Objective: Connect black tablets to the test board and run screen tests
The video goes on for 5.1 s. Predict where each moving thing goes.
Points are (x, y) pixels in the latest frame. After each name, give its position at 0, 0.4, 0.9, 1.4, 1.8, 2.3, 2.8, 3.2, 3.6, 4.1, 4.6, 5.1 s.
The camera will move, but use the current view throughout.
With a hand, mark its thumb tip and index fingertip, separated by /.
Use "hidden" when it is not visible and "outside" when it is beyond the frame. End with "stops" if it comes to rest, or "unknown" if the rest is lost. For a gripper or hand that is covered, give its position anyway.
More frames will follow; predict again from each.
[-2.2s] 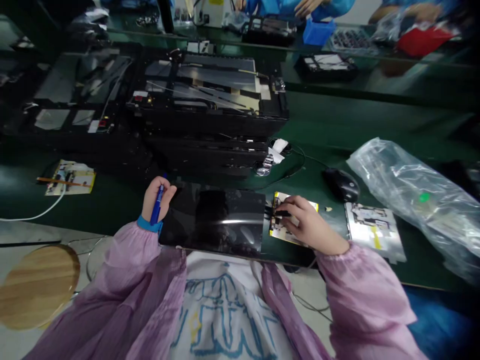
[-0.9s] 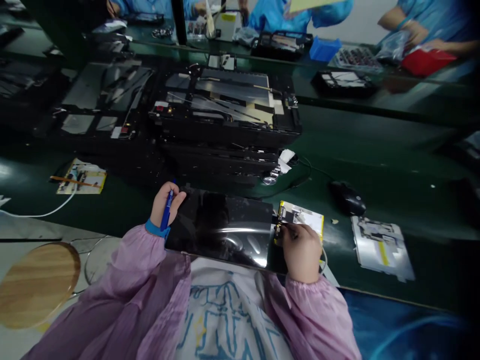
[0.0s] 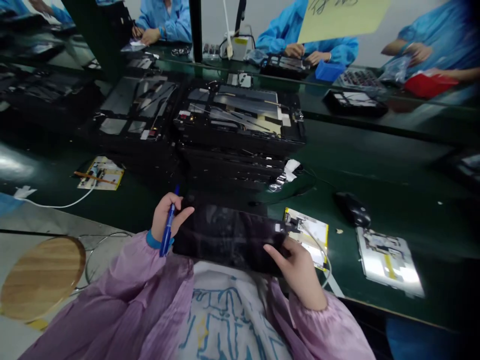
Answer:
black tablet screen assembly: (229, 238) (230, 229) (222, 221) (229, 217) (229, 217) (229, 217) (229, 217) (229, 217) (228, 221) (276, 232) (343, 143) (300, 118)
blue pen: (169, 223) (157, 239) (167, 240) (217, 222) (233, 230) (234, 229) (226, 220) (222, 223) (170, 198) (188, 210) (205, 203) (207, 202)
left hand: (191, 206)/(177, 210) (175, 228)/(160, 239) (185, 242)/(185, 228) (243, 222)/(245, 231) (254, 239)/(254, 240) (253, 236)/(250, 236) (247, 219)/(237, 221) (250, 226)/(238, 228) (189, 193)/(188, 195) (191, 200)/(195, 202) (217, 193)/(220, 200) (221, 194)/(224, 203)
right hand: (269, 246)/(280, 257) (288, 247)/(274, 231) (252, 228)/(250, 209) (282, 218)/(274, 223) (279, 184)/(276, 186) (285, 183)/(282, 187) (255, 230)/(252, 229) (250, 231)/(249, 239) (257, 229)/(264, 211) (336, 244)/(335, 225) (394, 135)/(390, 138) (312, 128)/(314, 128)

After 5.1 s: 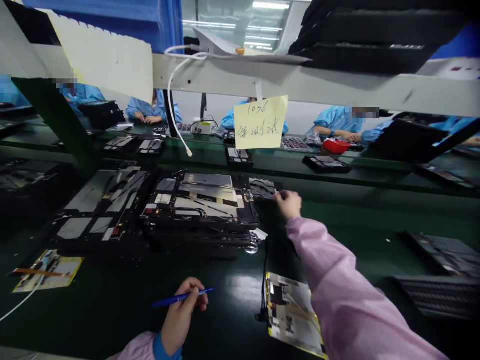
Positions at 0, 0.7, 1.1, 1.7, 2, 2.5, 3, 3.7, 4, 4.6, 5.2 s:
black tablet screen assembly: (199, 198) (199, 198) (201, 204) (243, 300) outside (200, 332) (205, 329) (213, 296) outside (215, 328) (227, 346)
blue pen: (183, 297) (185, 306) (178, 310) (112, 331) (121, 327) (144, 326) (140, 321) outside outside (163, 355) (283, 305)
black cable coil with white pad: (272, 236) (279, 236) stops
left hand: (198, 284)/(203, 292) (201, 296)/(204, 301) (195, 297)/(199, 301) (127, 304)/(143, 301) (153, 315)/(146, 316) (163, 304)/(158, 304) (161, 312)/(153, 308) unknown
right hand: (272, 194)/(275, 193) (279, 239)/(285, 227) (238, 208)/(244, 202) (308, 314)/(288, 273) outside/(245, 339) (219, 349)/(228, 301) (233, 339)/(231, 342) (261, 353)/(244, 341) (293, 327)/(266, 309) (257, 334)/(251, 306) (302, 318)/(302, 302)

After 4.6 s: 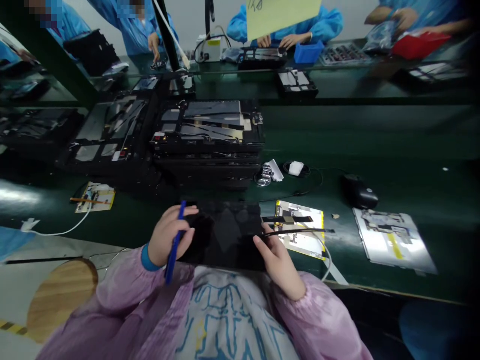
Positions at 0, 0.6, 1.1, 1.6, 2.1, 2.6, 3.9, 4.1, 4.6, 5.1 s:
black tablet screen assembly: (223, 236) (233, 247) stops
blue pen: (176, 242) (283, 217) (286, 226) (275, 222) (278, 230) (280, 229) (280, 226) (279, 226) (278, 223) (278, 222)
left hand: (193, 230)/(186, 235) (298, 220)/(294, 216) (298, 224)/(294, 220) (281, 221)/(282, 220) (280, 224)/(281, 221) (283, 223)/(281, 220) (281, 220)/(280, 219) (283, 220)/(281, 219) (279, 215)/(281, 216) (283, 216)/(283, 215)
right hand: (256, 235)/(253, 219) (301, 226)/(303, 216) (294, 232)/(305, 211) (290, 234)/(292, 217) (290, 235)/(291, 218) stops

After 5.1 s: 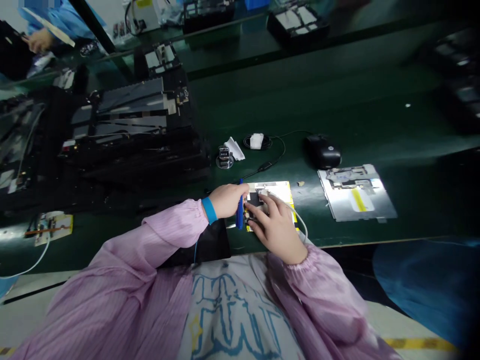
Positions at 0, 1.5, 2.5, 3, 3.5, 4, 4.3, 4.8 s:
black tablet screen assembly: (204, 243) (204, 243) (204, 243) (204, 243) (204, 243) (178, 238) (180, 236) (172, 244)
blue pen: (240, 209) (241, 219) (242, 218) (242, 218) (243, 229) (139, 225) (132, 232) (117, 232)
left hand: (244, 202)/(243, 201) (243, 213)/(244, 214) (242, 212)/(243, 214) (244, 210)/(246, 213) (248, 221)/(246, 221) (149, 216)/(142, 218) (140, 224)/(132, 227) (128, 218)/(124, 223)
right hand: (252, 219)/(248, 204) (259, 224)/(254, 212) (257, 224)/(251, 211) (256, 223)/(252, 211) (256, 228)/(250, 214) (260, 221)/(255, 207) (258, 207)/(260, 194) (198, 264)/(187, 244)

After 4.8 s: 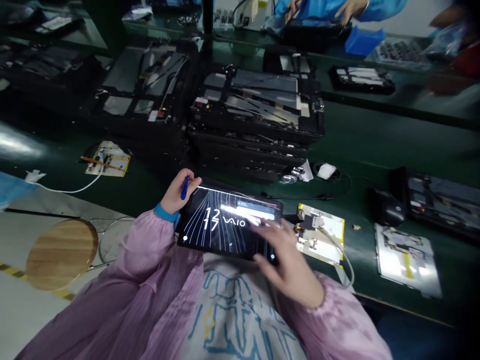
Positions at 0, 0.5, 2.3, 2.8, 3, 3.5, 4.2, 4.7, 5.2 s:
black tablet screen assembly: (229, 222) (238, 227) (237, 231) (240, 225) stops
clear protective film: hidden hidden (222, 224) (224, 239) (225, 246) (227, 266) (312, 221) (302, 209) hidden
right hand: (263, 251)/(261, 228) (247, 243)/(242, 223) (230, 206)/(231, 209) unknown

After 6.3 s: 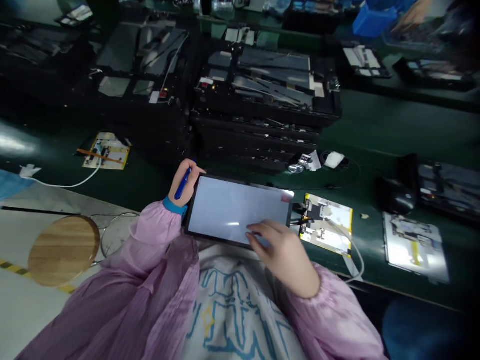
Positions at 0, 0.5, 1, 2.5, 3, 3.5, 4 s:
blue pen: (183, 184) (184, 181) hidden (185, 180) (186, 175) (188, 174) (190, 175)
white USB cable: (353, 245) (353, 245) (353, 245) (353, 245) (344, 227) (321, 225) (318, 226)
right hand: (252, 232)/(247, 228) (280, 237)/(298, 200) (279, 242)/(292, 205) (293, 223)/(291, 209) (332, 221)/(326, 223) (304, 216)/(298, 225) (298, 218)/(296, 227)

